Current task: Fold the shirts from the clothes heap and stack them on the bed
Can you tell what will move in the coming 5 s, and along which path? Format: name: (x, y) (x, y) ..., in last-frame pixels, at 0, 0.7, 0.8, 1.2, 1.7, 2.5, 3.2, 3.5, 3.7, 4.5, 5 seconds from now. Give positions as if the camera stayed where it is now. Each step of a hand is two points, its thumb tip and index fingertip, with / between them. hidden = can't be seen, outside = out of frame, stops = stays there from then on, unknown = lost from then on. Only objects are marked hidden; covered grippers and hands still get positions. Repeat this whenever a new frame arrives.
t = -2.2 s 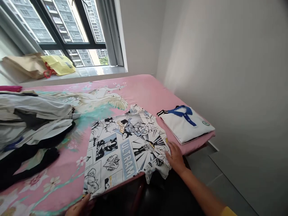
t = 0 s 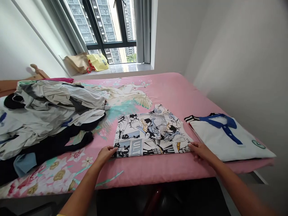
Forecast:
left hand: (120, 147)/(118, 151) (119, 151)/(115, 147) (119, 151)/(115, 148) (119, 152)/(115, 151) (118, 153)/(115, 149) (119, 154)/(115, 151) (151, 156)/(158, 157) (167, 148)/(163, 138) (166, 144)/(166, 135) (153, 129)/(153, 124) (123, 117)/(125, 114)
right hand: (188, 144)/(189, 146) (190, 143)/(193, 147) (191, 143)/(192, 146) (193, 146)/(193, 147) (191, 145)/(192, 149) (190, 147)/(193, 151) (180, 142)/(176, 141) (176, 140)/(173, 135) (173, 137)/(169, 132) (165, 130)/(165, 125) (162, 106)/(163, 103)

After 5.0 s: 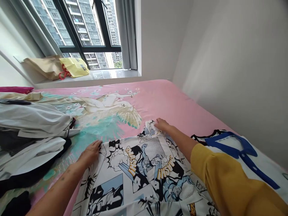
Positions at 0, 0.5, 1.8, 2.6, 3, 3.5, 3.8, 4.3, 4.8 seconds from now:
white comic-print T-shirt: (142, 177) (139, 180) (132, 204) (134, 199) (140, 200) (142, 198) (141, 197) (142, 197) (132, 202)
left hand: (98, 147)/(102, 141) (94, 153)/(95, 153) outside outside/(87, 207) (86, 189)/(82, 195) (87, 176)/(88, 180) (88, 174)/(89, 177) (88, 179)/(88, 179) (90, 169)/(91, 173)
right hand: (154, 125)/(156, 120) (157, 123)/(157, 121) (186, 211)/(183, 211) (156, 149)/(155, 146) (159, 190)/(159, 178) (161, 186)/(159, 185) (161, 189)/(154, 187) (163, 191)/(158, 183) (158, 163)/(157, 152)

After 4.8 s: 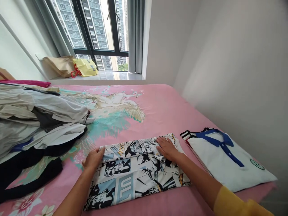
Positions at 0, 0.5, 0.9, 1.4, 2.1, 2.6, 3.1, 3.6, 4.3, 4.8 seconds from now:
white comic-print T-shirt: (136, 170) (137, 167) (144, 166) (147, 166) (140, 167) (139, 165) (140, 164) (143, 165) stops
left hand: (106, 145)/(105, 150) (106, 146)/(103, 150) (103, 151)/(100, 153) (105, 176)/(109, 173) (102, 178)/(103, 176) (101, 179)/(102, 178) (102, 175)/(101, 177) (117, 188)/(125, 181) (106, 166)/(110, 159) (106, 162)/(110, 162)
right hand: (158, 144)/(157, 138) (164, 140)/(167, 134) (167, 148)/(165, 143) (167, 167)/(163, 162) (166, 145)/(165, 144) (169, 148)/(168, 141) (171, 142)/(172, 144) (167, 163)/(164, 159) (157, 132)/(155, 130) (151, 127)/(149, 125)

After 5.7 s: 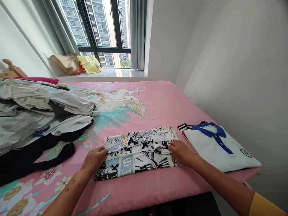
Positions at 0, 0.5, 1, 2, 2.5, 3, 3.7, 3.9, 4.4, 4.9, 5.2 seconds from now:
white comic-print T-shirt: (140, 152) (141, 152) (141, 149) (141, 149) (147, 153) (149, 152) (157, 153) (186, 151) (194, 142) (200, 143) (181, 144)
left hand: (106, 152)/(109, 152) (107, 153)/(110, 151) (108, 153)/(110, 149) (110, 152)/(105, 146) (110, 152)/(103, 159) (106, 149)/(104, 157) (113, 143)/(111, 145) (135, 136)/(132, 136) (176, 136)/(175, 135) (166, 132)/(165, 130) (146, 127)/(148, 125)
right hand: (176, 150)/(172, 151) (152, 141)/(153, 138) (159, 141)/(160, 133) (154, 148)/(154, 139) (162, 157)/(161, 147) (193, 179)/(191, 169) (210, 182)/(205, 174) (211, 184)/(207, 176) unknown

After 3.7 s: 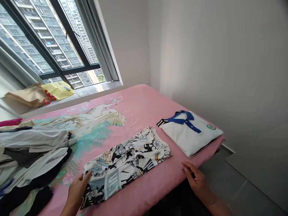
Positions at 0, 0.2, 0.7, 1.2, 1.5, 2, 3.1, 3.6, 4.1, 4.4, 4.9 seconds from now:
white comic-print T-shirt: (127, 165) (142, 155) (158, 140) (160, 141) (151, 146) (147, 145) (143, 145) (143, 145) (143, 145) (144, 150) (142, 134)
left hand: (92, 169)/(92, 172) (110, 154)/(109, 154) (153, 137)/(153, 136) (142, 138)/(142, 136) (125, 139)/(128, 135) (129, 140)/(128, 140) (136, 151)/(133, 142) (138, 148)/(134, 141) (143, 165)/(137, 150) (131, 156)/(131, 156) (143, 135)/(145, 130)

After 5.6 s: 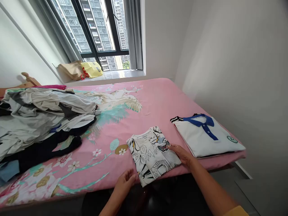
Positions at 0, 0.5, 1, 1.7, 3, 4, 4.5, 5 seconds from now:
white comic-print T-shirt: (153, 155) (151, 158) (153, 153) (154, 157) (220, 138) (224, 127) (224, 126) (220, 128)
left hand: (137, 174)/(135, 170) (129, 143)/(129, 147) (130, 140)/(128, 144) (135, 153)/(132, 158) unknown
right hand: (168, 147)/(164, 147) (165, 147)/(164, 149) (161, 135)/(160, 137) (161, 139)/(160, 139) (223, 123)/(213, 121) (233, 135)/(232, 134) (232, 135)/(232, 138) (232, 138)/(233, 140)

